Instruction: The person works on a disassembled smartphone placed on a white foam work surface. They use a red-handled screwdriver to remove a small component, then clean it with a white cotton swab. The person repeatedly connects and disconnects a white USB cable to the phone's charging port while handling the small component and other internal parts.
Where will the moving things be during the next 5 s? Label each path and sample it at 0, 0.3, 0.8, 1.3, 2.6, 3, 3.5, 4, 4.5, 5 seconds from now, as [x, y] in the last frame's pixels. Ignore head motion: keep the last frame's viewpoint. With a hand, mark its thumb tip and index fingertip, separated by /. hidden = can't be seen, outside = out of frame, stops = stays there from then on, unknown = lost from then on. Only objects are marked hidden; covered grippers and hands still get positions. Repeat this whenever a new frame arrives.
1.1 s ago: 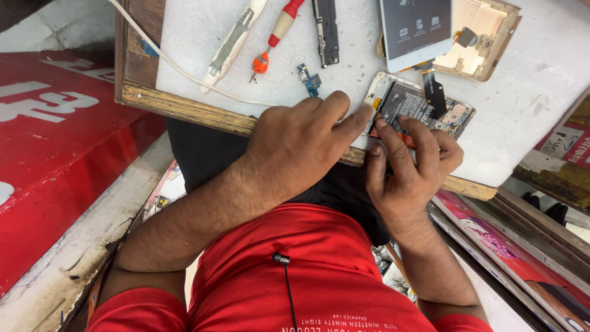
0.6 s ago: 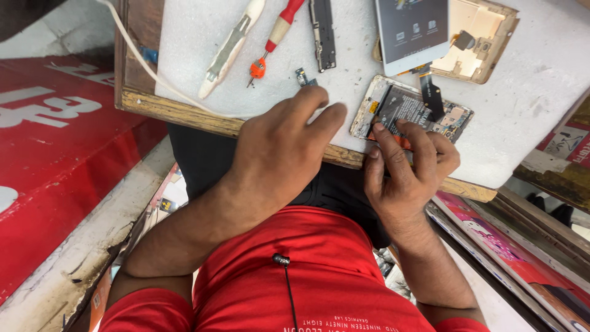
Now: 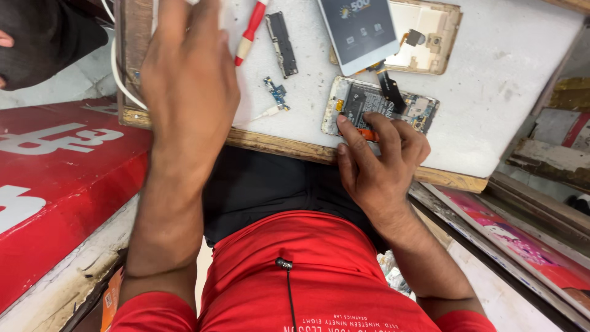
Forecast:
white toothbrush with grey grip: [269, 116] [301, 139] [327, 121] [322, 122] [329, 118] [327, 123] [334, 114] [333, 126] [331, 126] [337, 113]
left hand: [232, 45]/[218, 1] [301, 166]/[291, 107] [322, 175]/[316, 122] [317, 178]/[314, 129] [316, 177]/[320, 130] [313, 180]/[321, 133] [318, 180]/[321, 132] [317, 183]/[325, 135] [317, 181]/[323, 131] [318, 179]/[322, 131]
right hand: [344, 142]/[341, 121] [336, 145]/[336, 121] [342, 149]/[340, 129] [339, 147]/[338, 126] [342, 153]/[339, 132] [345, 153]/[341, 133] [347, 154]/[339, 133] [350, 151]/[342, 131] stops

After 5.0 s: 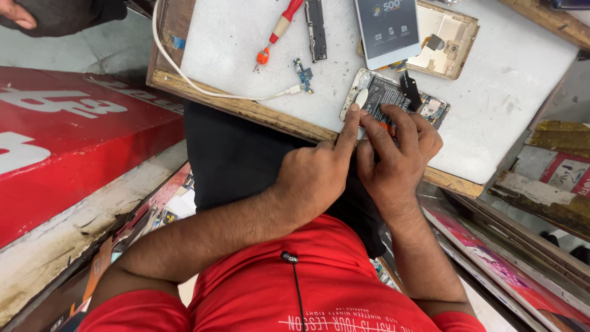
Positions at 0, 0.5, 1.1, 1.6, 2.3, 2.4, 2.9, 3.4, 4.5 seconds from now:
white toothbrush with grey grip: [360, 101] [354, 114] [356, 109] [354, 115] [353, 114] [357, 107] [355, 112] [348, 125] [353, 114]
left hand: [335, 161]/[347, 112] [337, 162]/[349, 115] [342, 160]/[347, 112] [337, 165]/[346, 118] [338, 165]/[346, 117] [337, 167]/[344, 120] [335, 167]/[344, 120] stops

